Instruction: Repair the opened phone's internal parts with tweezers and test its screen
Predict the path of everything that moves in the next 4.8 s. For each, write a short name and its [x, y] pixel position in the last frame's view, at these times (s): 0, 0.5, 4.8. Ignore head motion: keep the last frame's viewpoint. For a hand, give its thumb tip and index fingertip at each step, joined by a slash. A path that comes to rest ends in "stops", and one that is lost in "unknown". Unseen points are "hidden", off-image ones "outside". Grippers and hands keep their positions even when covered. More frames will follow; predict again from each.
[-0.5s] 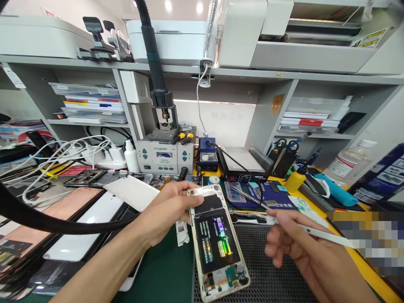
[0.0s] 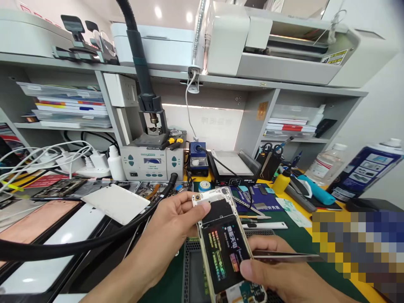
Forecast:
opened white smartphone with black battery: [227, 248] [238, 217] hidden
metal tweezers: [284, 258] [295, 238] hidden
left hand: [215, 200]/[214, 200] [248, 250]/[240, 234] unknown
right hand: [239, 261]/[232, 257] [244, 232]/[239, 228] [201, 129]/[206, 128]

